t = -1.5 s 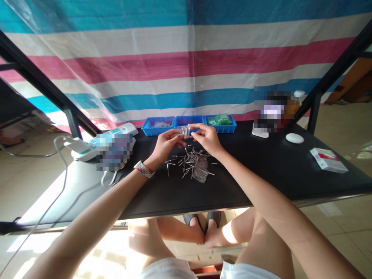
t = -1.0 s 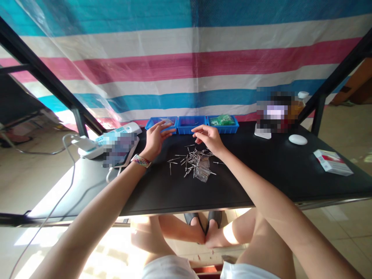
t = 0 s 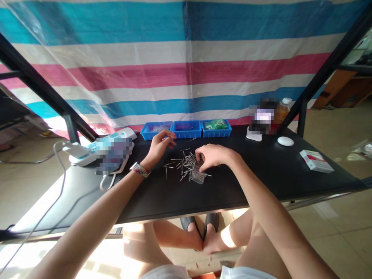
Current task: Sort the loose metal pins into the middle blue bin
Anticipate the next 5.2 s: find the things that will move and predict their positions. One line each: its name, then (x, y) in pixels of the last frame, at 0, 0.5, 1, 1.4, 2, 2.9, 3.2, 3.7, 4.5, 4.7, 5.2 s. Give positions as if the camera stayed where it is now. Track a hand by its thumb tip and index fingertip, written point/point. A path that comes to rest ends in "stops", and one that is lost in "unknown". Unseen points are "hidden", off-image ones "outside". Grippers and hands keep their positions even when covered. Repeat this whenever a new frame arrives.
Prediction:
small clear plastic bag: (199, 165) (199, 161) (196, 156) (197, 147) (189, 145) (186, 138) (185, 143) (186, 142) (158, 129) (159, 129) hidden
left hand: (174, 139)/(175, 138) (175, 140)/(176, 138) (178, 141)/(178, 140) (179, 141)/(179, 140) (190, 148)/(188, 144) (187, 143)/(180, 147) (180, 136)/(185, 148) (184, 141)/(185, 138) (154, 126)/(156, 125) (150, 126)/(156, 124) (164, 132)/(167, 130)
right hand: (201, 172)/(199, 163) (201, 167)/(200, 164) (201, 158)/(201, 157) (199, 149)/(197, 149) (188, 146)/(186, 140) (187, 143)/(189, 141) (186, 142)/(187, 142) (190, 142)/(185, 141) (194, 139)/(191, 139) (194, 139)/(191, 139) (198, 176)/(200, 170)

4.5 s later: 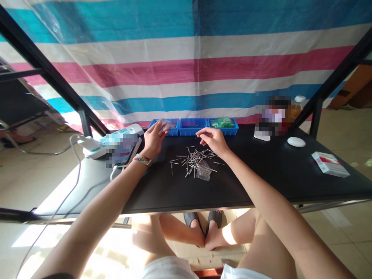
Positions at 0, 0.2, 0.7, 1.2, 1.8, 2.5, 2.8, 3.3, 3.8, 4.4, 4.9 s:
small clear plastic bag: (203, 174) (203, 174) (203, 174) (204, 169) (206, 162) (193, 140) (191, 141) (192, 141) (191, 139) (167, 124) hidden
left hand: (161, 122)/(162, 121) (157, 122)/(162, 121) (170, 129)/(173, 127) (172, 130)/(174, 128) (174, 131)/(175, 129) (194, 143)/(191, 141) (192, 139)/(184, 150) (191, 141)/(191, 144) (192, 140)/(189, 140) (168, 125)/(165, 126) (168, 128)/(170, 124)
right hand: (199, 136)/(196, 136) (200, 136)/(197, 136) (203, 173)/(205, 167) (205, 171)/(206, 166) (208, 160)/(208, 158) (195, 137)/(198, 135) (192, 141)/(195, 139) (195, 139)/(192, 140) (192, 139)/(194, 136) (200, 134)/(199, 133) (199, 156)/(204, 152)

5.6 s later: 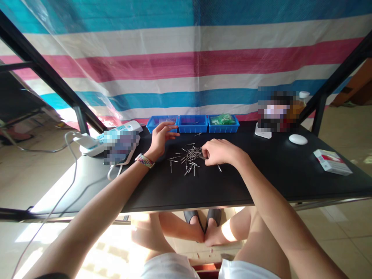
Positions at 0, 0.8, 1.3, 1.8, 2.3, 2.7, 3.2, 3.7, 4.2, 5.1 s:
small clear plastic bag: (203, 157) (196, 144) (193, 141) (190, 143) (189, 141) (190, 139) (171, 127) (165, 122) hidden hidden
left hand: (173, 127)/(174, 125) (196, 145)/(194, 139) (191, 138)/(189, 137) (189, 135)/(185, 141) (188, 132)/(180, 144) (188, 134)/(190, 140) (176, 127)/(177, 126) (166, 122)/(166, 123) (168, 121)/(163, 123) (182, 129)/(184, 135)
right hand: (209, 162)/(207, 160) (197, 141)/(198, 144) (193, 138)/(194, 137) (190, 138)/(193, 138) (192, 138)/(195, 138) (192, 138)/(191, 139) (202, 134)/(197, 130) (195, 142)/(192, 143) (198, 141)/(196, 143) (194, 135)/(196, 135)

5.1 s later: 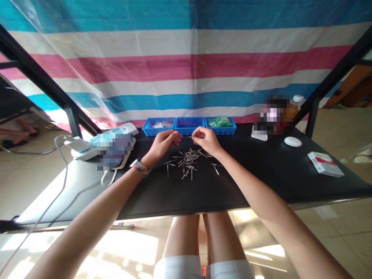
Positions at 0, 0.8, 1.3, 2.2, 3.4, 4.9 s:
thin metal pin: (188, 137) (187, 137) (187, 140) (192, 127) hidden hidden
thin metal pin: hidden hidden hidden hidden (184, 143) (189, 125)
left hand: (179, 132)/(181, 138) (184, 139)/(183, 142) (185, 140)/(183, 145) (183, 143)/(183, 145) (184, 138)/(182, 147) (183, 139)/(183, 141)
right hand: (192, 138)/(193, 138) (191, 137)/(193, 137) (191, 140)/(192, 139) (199, 129)/(195, 130) (186, 145)/(188, 144) (196, 124)/(196, 122)

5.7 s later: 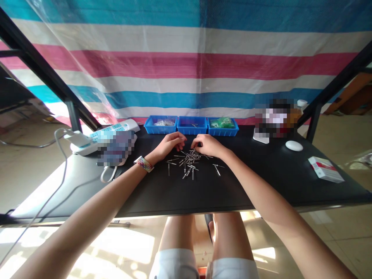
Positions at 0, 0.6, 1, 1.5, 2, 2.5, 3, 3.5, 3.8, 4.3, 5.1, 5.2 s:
thin metal pin: hidden hidden (196, 151) (201, 149) (190, 138) (189, 138) (190, 139) (190, 139) (190, 140) (193, 135) hidden hidden
right hand: (197, 147)/(191, 149) (198, 150)/(192, 151) (199, 151)/(195, 151) (204, 148)/(203, 148) (193, 137)/(196, 137) (192, 139)/(195, 138) (193, 137)/(196, 138) (193, 139)/(195, 138) (193, 140)/(195, 138) (196, 133)/(200, 133) (181, 154)/(178, 156) (181, 154)/(178, 157)

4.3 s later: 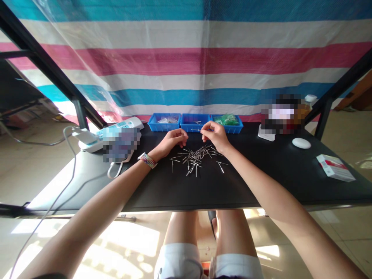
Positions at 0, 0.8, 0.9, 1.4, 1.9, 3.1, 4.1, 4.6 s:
thin metal pin: hidden (181, 153) (181, 153) (187, 145) (191, 136) (191, 135) (198, 117) hidden
right hand: (200, 130)/(204, 130) (184, 151)/(181, 153) (184, 151)/(182, 154) (189, 145)/(187, 146) (192, 133)/(196, 133) (194, 135)/(196, 132) (203, 119)/(203, 120) (203, 140)/(199, 141)

